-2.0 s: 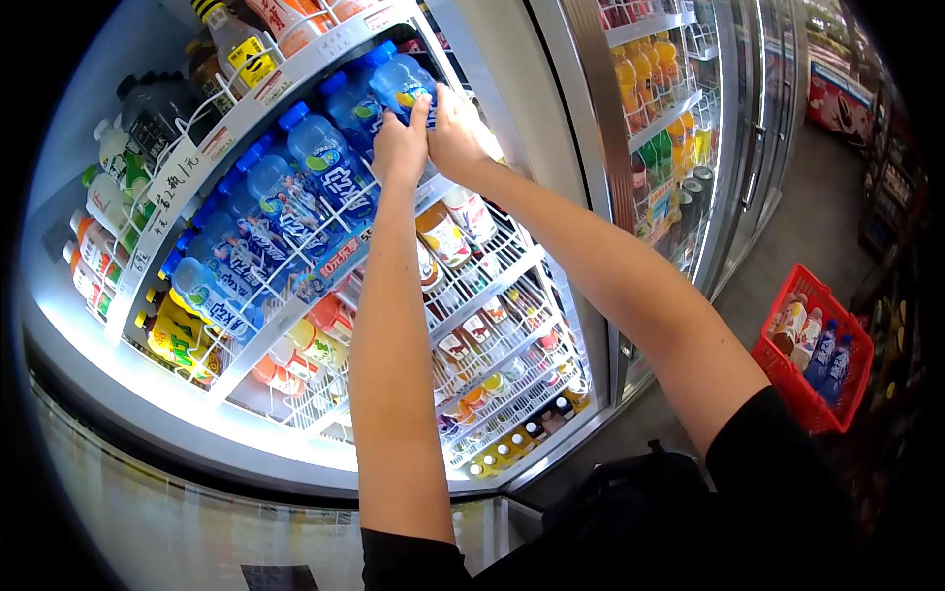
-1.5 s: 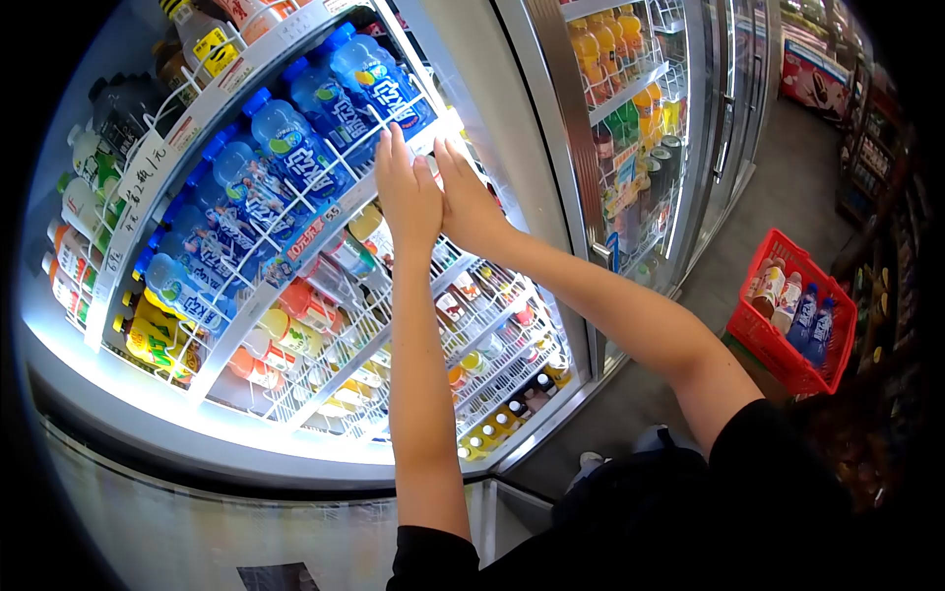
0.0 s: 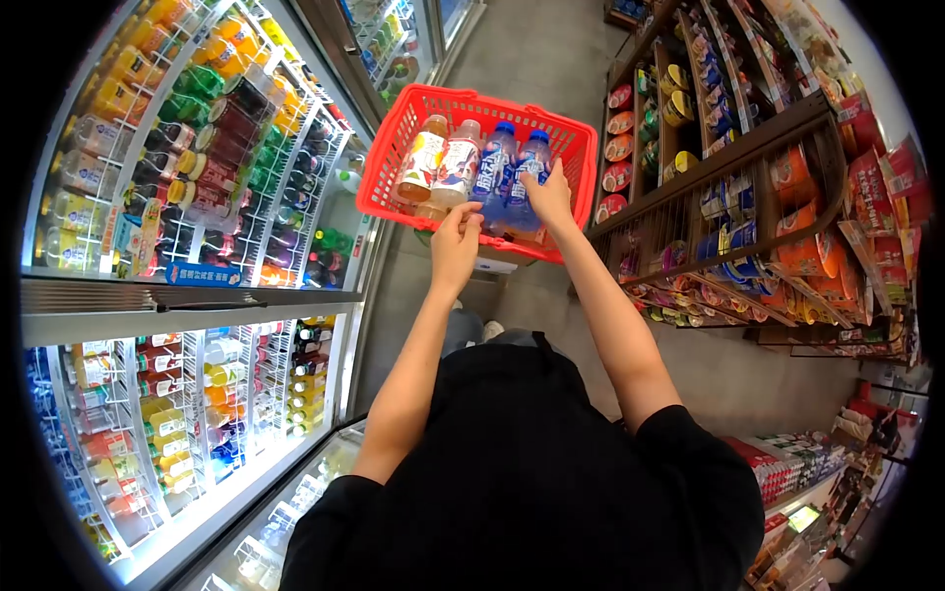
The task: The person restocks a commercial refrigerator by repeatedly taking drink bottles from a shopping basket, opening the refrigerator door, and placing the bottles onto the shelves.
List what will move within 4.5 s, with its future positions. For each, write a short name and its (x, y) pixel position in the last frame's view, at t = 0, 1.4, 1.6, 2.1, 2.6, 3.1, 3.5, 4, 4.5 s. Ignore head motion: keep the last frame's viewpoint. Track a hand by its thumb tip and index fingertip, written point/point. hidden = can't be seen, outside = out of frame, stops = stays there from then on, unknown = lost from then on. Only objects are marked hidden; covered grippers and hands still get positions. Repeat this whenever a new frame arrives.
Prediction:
blue drink bottle with peach label: (529, 180) (432, 184) (405, 240) (312, 339) (190, 396) (163, 411) (181, 421) (211, 433) (307, 546)
glass refrigerator door with metal frame: (281, 532) (281, 532) (281, 532) (281, 532) (130, 498) (118, 498) (126, 493) (150, 510) (209, 570)
left hand: (475, 215)/(477, 206) (467, 206)/(437, 174) (446, 245)/(406, 217) (367, 316)/(319, 294) (163, 361)/(172, 359) (141, 339)/(167, 342) (145, 338)/(171, 335) (187, 387)/(215, 388) (329, 554)/(334, 557)
right hand: (524, 175)/(562, 154) (448, 189)/(461, 147) (421, 237)/(421, 199) (340, 314)/(330, 284) (232, 354)/(221, 322) (198, 365)/(193, 330) (221, 375)/(212, 325) (241, 369)/(230, 325) (309, 490)/(275, 453)

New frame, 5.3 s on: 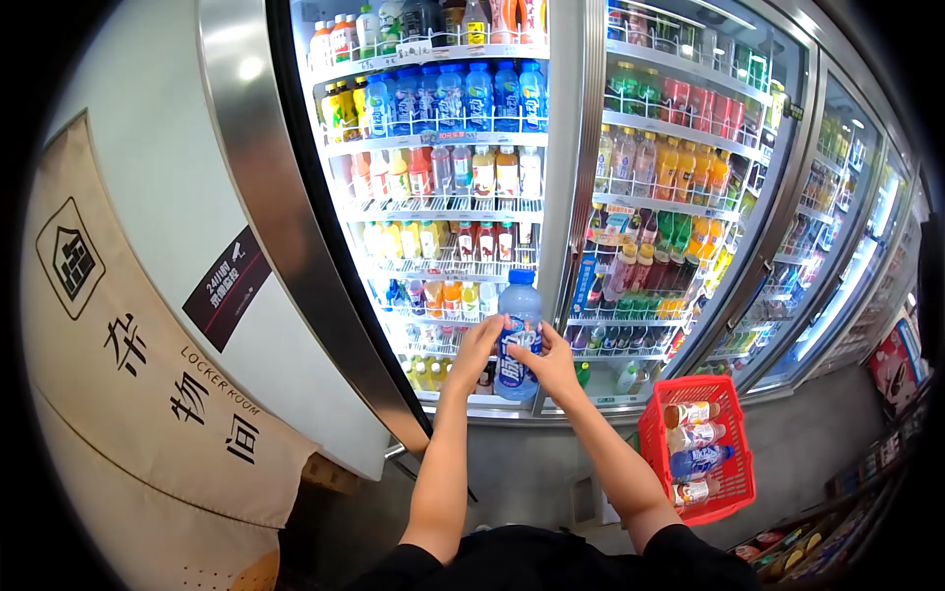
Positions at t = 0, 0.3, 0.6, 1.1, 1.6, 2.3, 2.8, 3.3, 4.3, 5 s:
blue drink bottle with peach label: (517, 335) (476, 337) (426, 342) (394, 333) (462, 228) (448, 143) (424, 88) stops
left hand: (498, 320)/(512, 327) (454, 326)/(466, 331) (418, 348)/(418, 332) (389, 343)/(388, 336) (457, 242)/(453, 220) (442, 157)/(434, 143) (422, 114)/(403, 89) (420, 99)/(412, 89) (422, 104)/(411, 102) (424, 103)/(413, 98)
right hand: (511, 349)/(523, 325) (470, 351)/(482, 326) (421, 363)/(430, 324) (392, 352)/(400, 315) (459, 250)/(475, 213) (444, 160)/(462, 131) (416, 102)/(439, 75) (418, 90)/(440, 67) (413, 92)/(429, 63) (413, 91)/(435, 84)

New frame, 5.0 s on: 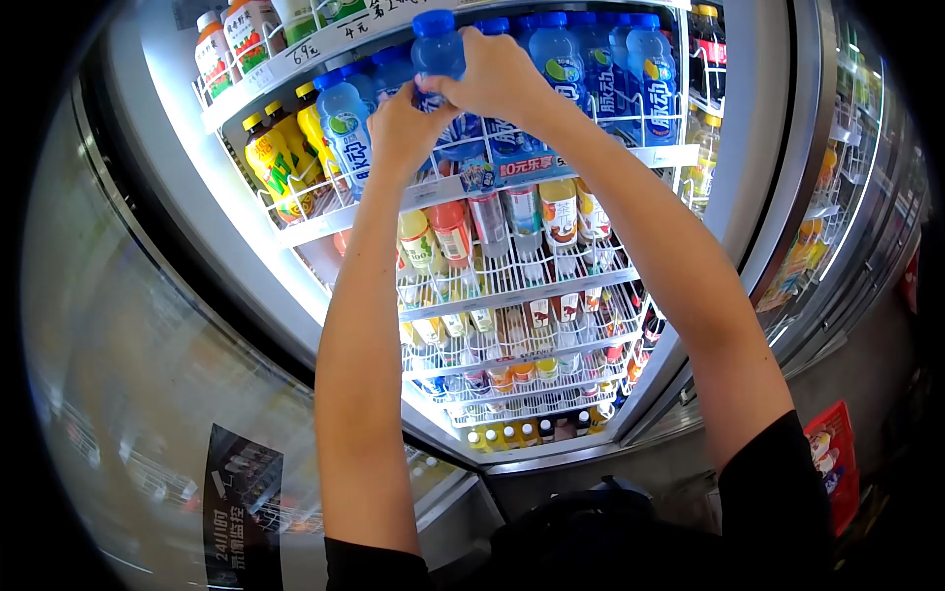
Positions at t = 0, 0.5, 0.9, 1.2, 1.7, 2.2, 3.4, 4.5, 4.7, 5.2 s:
blue drink bottle with peach label: (440, 71) (445, 96) (445, 97) (459, 97) stops
blue drink bottle with peach label: (821, 493) (821, 493) (821, 493) (821, 493) (821, 493) (821, 493) (821, 494) (833, 495) (844, 494) (805, 490)
left hand: (451, 109)/(421, 103) (454, 115)/(425, 122) (455, 133)/(413, 112) (451, 155)/(419, 125) (550, 273)/(542, 247) (717, 413)/(721, 406) (826, 496)/(825, 492) (831, 514)/(825, 496) (843, 515)/(838, 492) (815, 513)/(799, 494)
right hand: (427, 88)/(470, 62) (433, 105)/(455, 69) (471, 145)/(467, 127) (513, 247)/(507, 221) (643, 289)/(648, 256) (789, 406)/(791, 391) (834, 477)/(837, 484) (839, 491)/(844, 488) (854, 489)/(856, 480) (814, 498)/(821, 468)

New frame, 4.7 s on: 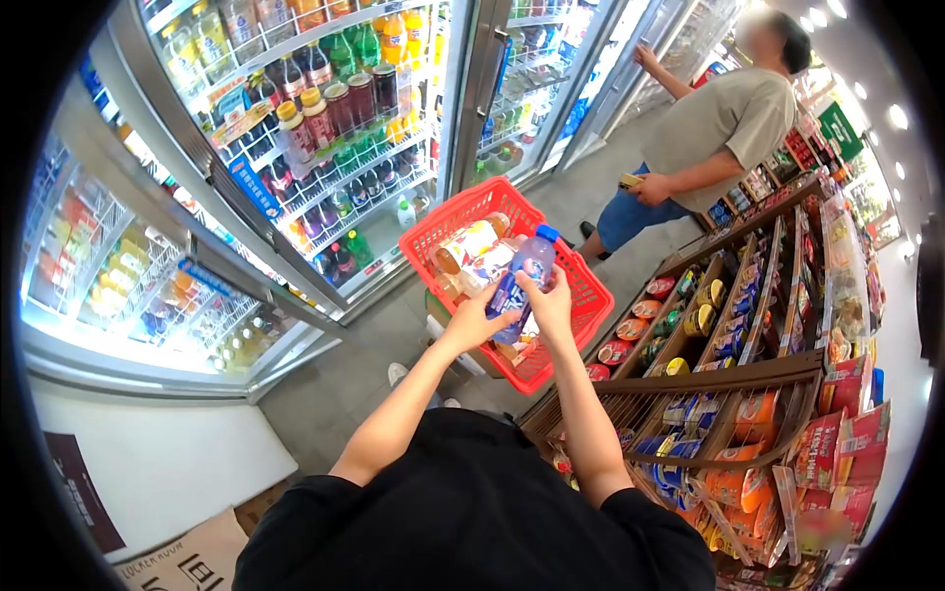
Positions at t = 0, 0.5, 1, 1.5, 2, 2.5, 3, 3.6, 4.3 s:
blue drink bottle with peach label: (521, 285) (394, 292) (298, 296) (238, 226) (227, 199) (226, 209) (256, 269) (235, 293) (164, 320)
glass refrigerator door with metal frame: (155, 281) (155, 281) (155, 281) (59, 269) (61, 264) (61, 306) (68, 387) (87, 479) (87, 479)
left hand: (517, 315)/(502, 285) (412, 321)/(385, 299) (294, 320)/(296, 311) (192, 222)/(190, 220) (184, 190)/(208, 204) (191, 249)/(216, 269) (191, 351)/(208, 354) (180, 349)/(179, 341) (154, 376)/(154, 359)
right hand: (519, 276)/(542, 263) (382, 300)/(399, 260) (279, 305)/(284, 287) (219, 240)/(229, 218) (203, 213)/(224, 184) (205, 228)/(218, 203) (238, 293)/(247, 257) (222, 334)/(226, 275) (152, 356)/(155, 301)

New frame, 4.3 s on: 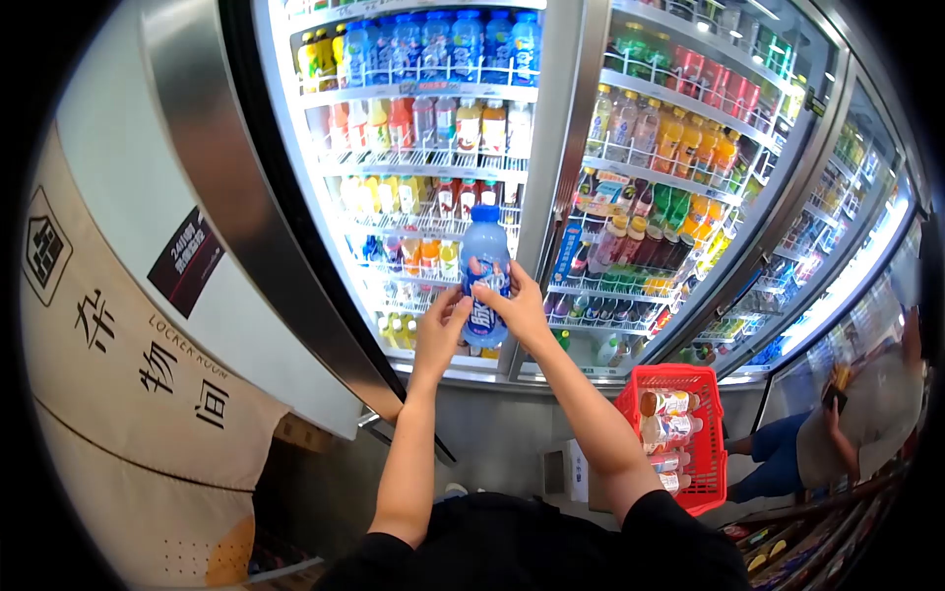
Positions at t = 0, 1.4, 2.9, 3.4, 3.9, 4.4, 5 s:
blue drink bottle with peach label: (484, 276) (371, 201) (368, 28) (366, 31) (367, 45) (372, 45) (376, 53)
left hand: (466, 301)/(461, 289) (376, 224)/(366, 203) (370, 46)/(356, 31) (371, 49)/(357, 37) (373, 60)/(361, 53) (371, 59)/(362, 57) (379, 98)/(374, 80)
right hand: (477, 289)/(496, 260) (364, 215)/(385, 187) (364, 41)/(386, 16) (364, 47)/(381, 23) (357, 53)/(379, 37) (364, 54)/(382, 40) (378, 90)/(384, 74)

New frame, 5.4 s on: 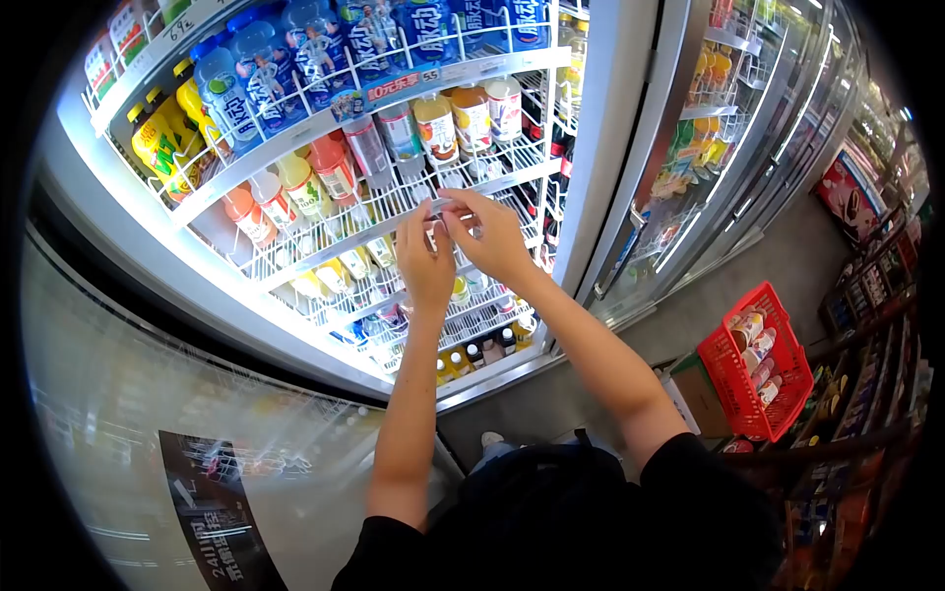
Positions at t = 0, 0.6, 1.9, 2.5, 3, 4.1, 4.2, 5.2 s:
white-capped bottle with red and white fruit label: (758, 350) (758, 350) (769, 344) (765, 347) (790, 357) (696, 335) (695, 331) (696, 312)
glass refrigerator door with metal frame: (199, 443) (199, 443) (199, 443) (199, 443) (199, 443) (199, 443) (199, 443) (449, 262)
left hand: (442, 226)/(431, 203) (661, 298)/(656, 288) (774, 329)/(774, 326) (768, 337)/(766, 335) (793, 356)/(784, 349) (692, 335)/(676, 322) (676, 322)/(655, 310) (613, 222)/(618, 248)
right hand: (450, 219)/(445, 192) (690, 304)/(686, 287) (775, 342)/(776, 348) (769, 344)/(765, 351) (801, 353)/(793, 351) (712, 339)/(700, 314) (709, 334)/(696, 307) (705, 314)/(696, 293)

